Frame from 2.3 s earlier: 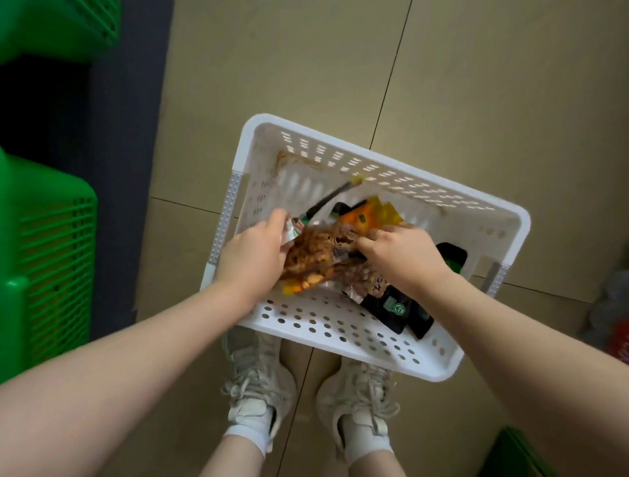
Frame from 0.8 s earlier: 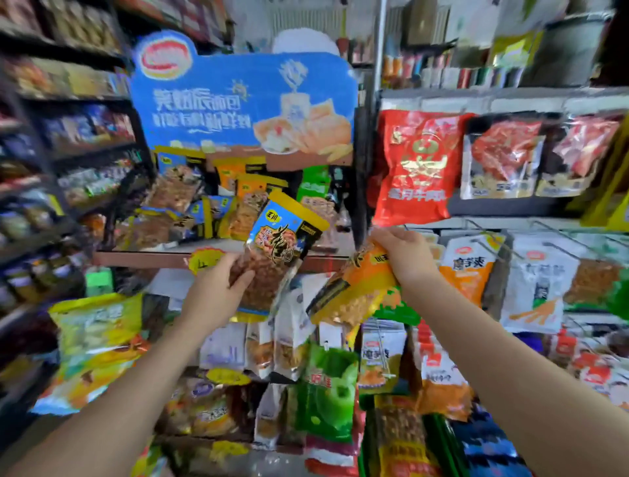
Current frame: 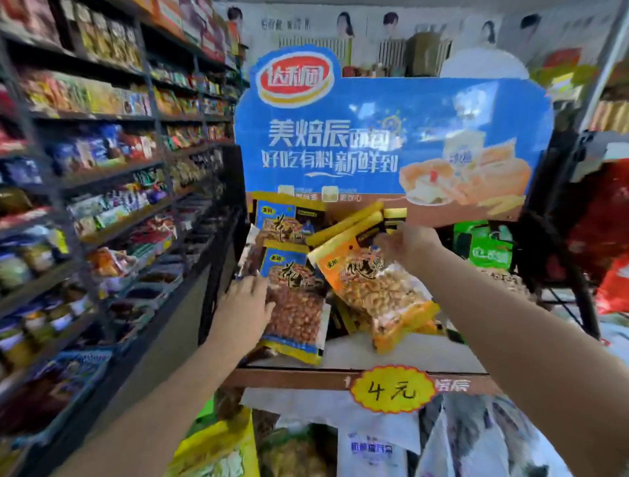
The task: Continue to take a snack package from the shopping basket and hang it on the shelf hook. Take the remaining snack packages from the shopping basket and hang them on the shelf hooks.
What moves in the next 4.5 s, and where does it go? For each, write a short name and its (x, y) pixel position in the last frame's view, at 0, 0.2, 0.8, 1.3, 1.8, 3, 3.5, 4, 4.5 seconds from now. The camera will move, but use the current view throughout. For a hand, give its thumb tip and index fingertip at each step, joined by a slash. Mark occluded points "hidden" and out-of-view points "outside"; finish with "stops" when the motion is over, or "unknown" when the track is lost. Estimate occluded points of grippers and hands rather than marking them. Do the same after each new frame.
blue peanut bag: (293, 300) (292, 304) (291, 311) (280, 310) stops
orange peanut bags: (374, 280) (372, 299) stops
left hand: (269, 309)/(263, 288) (294, 329)/(284, 313) (298, 353)/(302, 308) (501, 396)/(489, 381) outside outside outside outside outside
right hand: (395, 228)/(392, 225) (357, 229)/(357, 221) (345, 254)/(338, 236) (534, 313)/(531, 310) outside outside outside outside outside

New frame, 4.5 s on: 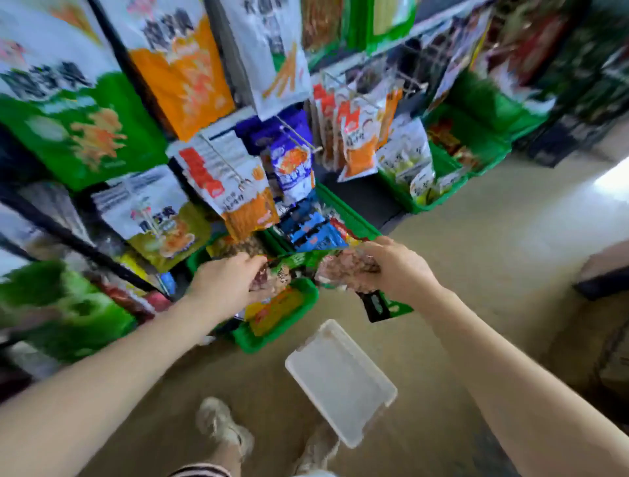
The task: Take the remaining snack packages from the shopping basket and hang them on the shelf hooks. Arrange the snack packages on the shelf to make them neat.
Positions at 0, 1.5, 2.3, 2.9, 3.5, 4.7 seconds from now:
green and black peanut bag: (272, 277) outside outside outside outside hidden
green and black peanut bag: (354, 273) outside outside outside outside hidden
left hand: (277, 291)/(268, 252) outside outside outside unknown
right hand: (351, 277)/(355, 254) outside outside outside unknown

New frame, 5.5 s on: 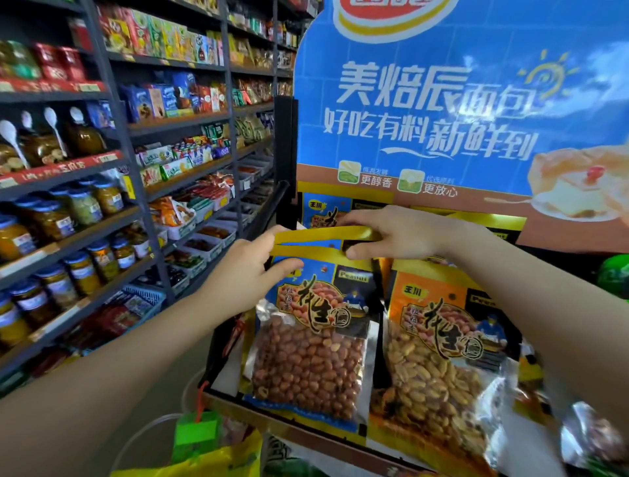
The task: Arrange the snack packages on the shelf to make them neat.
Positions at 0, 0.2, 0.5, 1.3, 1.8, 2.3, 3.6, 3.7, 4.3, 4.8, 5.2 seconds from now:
blue peanut bag: (314, 334) (306, 332) (314, 334) (324, 336) (305, 320) (301, 323) (324, 312) (322, 311) (317, 336) stops
blue peanut bag: (319, 241) (314, 235) (330, 239) (348, 249) (300, 221) (292, 222) (342, 217) (337, 215) (342, 241) (347, 240) (346, 247)
blue peanut bag: hidden (377, 301) (387, 299) (364, 224) (293, 201) (285, 200) (309, 200) (313, 199) hidden hidden hidden
blue peanut bag: hidden hidden hidden hidden (382, 289) (376, 276) (384, 201) (366, 202) (342, 214) (351, 212) (350, 212)
blue peanut bag: (329, 207) (329, 207) (329, 207) hidden hidden hidden hidden hidden hidden (351, 165) (365, 186)
left hand: (304, 255)/(306, 244) (287, 250)/(289, 239) (304, 251)/(305, 259) (314, 256)/(310, 262) (270, 247)/(237, 173) (257, 245)/(254, 213) (305, 224)/(301, 229) (306, 221)/(311, 217) (310, 222)/(317, 210) (317, 216)/(325, 210) (326, 206)/(316, 199)
right hand: (343, 251)/(333, 232) (391, 268)/(387, 262) (377, 273)/(382, 272) (317, 192)/(309, 192) (359, 235)/(351, 240) (351, 236)/(331, 241) (339, 180)/(351, 179) (309, 186)/(317, 193) (346, 194)/(347, 204) (384, 148)/(377, 151) (396, 179)/(392, 181)

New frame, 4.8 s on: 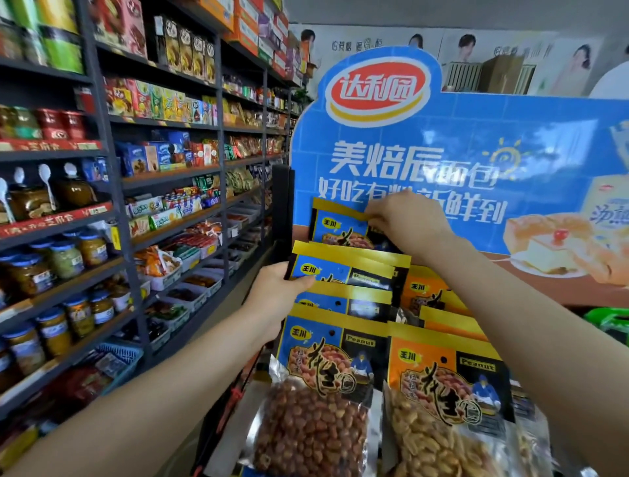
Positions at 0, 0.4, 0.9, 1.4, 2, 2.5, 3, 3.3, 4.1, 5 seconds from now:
blue peanut bag: (319, 395) (320, 400) (319, 402) (315, 375) (318, 389) (321, 388) (318, 399) (323, 372) (318, 375) (318, 375)
orange peanut bags: (447, 411) (447, 411) (447, 411) (447, 411) (447, 411) (447, 411) (447, 411) (447, 411) (476, 426) (458, 383)
blue peanut bag: (344, 299) (343, 307) (343, 307) (325, 281) (342, 287) stops
blue peanut bag: (346, 270) (345, 269) (332, 269) (331, 250) (345, 263) (353, 272) (332, 266) (342, 253) stops
blue peanut bag: (344, 226) (358, 245) stops
orange peanut bag: hidden hidden (519, 346) (519, 346) (519, 346) (519, 346) (519, 346) (519, 346) hidden (471, 291)
left hand: (314, 275)/(321, 269) (321, 264)/(311, 257) (314, 357)/(298, 330) (302, 345)/(294, 327) (300, 336)/(290, 337) (300, 337)/(289, 326) (331, 421)/(279, 327) (333, 392)/(283, 309) (472, 464)/(408, 369) (454, 421)/(409, 354)
right hand: (374, 211)/(367, 212) (386, 239)/(383, 241) (364, 265)/(357, 251) (352, 272)/(348, 266) (388, 265)/(398, 257) (392, 264)/(402, 272) (379, 275)/(379, 276) (390, 265)/(389, 263) (454, 328)/(452, 294) (438, 266)/(435, 273)

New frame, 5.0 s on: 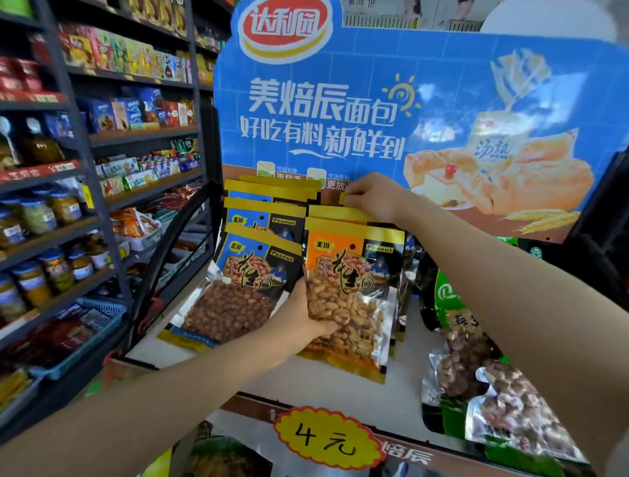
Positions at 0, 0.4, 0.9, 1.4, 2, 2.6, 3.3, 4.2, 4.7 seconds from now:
orange peanut bags: (349, 295) (354, 303) (351, 307) (335, 305) (357, 313) (352, 307) stops
green and black peanut bag: (460, 349) (460, 349) (460, 349) (460, 349) (460, 349) (454, 341) (480, 324) (481, 314) (496, 308)
green and black peanut bag: (521, 405) (521, 405) (521, 405) (521, 405) (521, 405) (541, 389) (562, 383) (544, 379) (533, 351)
orange peanut bag: (354, 212) (358, 207) (350, 210) (354, 212) (354, 215) (370, 219) stops
left hand: (343, 325)/(320, 278) (344, 330)/(320, 273) (352, 329)/(342, 298) (339, 327)/(318, 288) (354, 322)/(312, 271) (448, 361)/(424, 305) (464, 351)/(481, 337) (529, 417)/(485, 344) (520, 385)/(482, 304)
right hand: (344, 199)/(346, 208) (328, 196)/(326, 208) (358, 203)/(354, 204) (374, 187)/(367, 181) (379, 222)/(377, 227) (556, 315)/(515, 302) (530, 297)/(576, 308) (524, 268)/(524, 254) (484, 248)/(510, 259)

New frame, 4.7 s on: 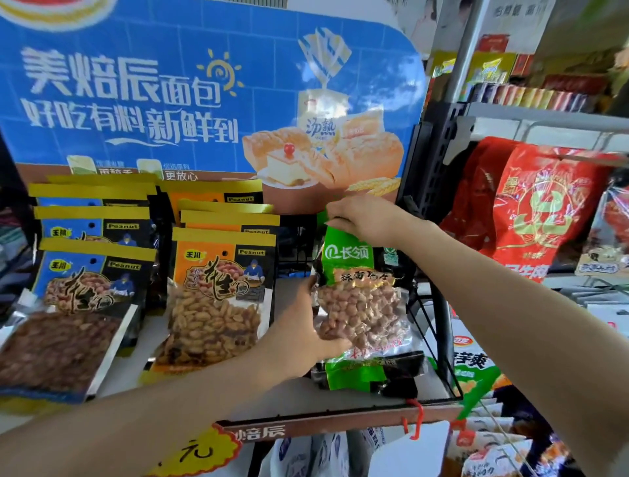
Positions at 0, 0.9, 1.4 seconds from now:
green and black peanut bag: (342, 273) (361, 256) (356, 256)
green and black peanut bag: (361, 305) (360, 336) (373, 335)
left hand: (357, 337)/(328, 272) (356, 322)/(325, 264) (370, 308)/(308, 266)
right hand: (325, 221)/(343, 227) (361, 206)/(343, 202) (327, 209)/(316, 206)

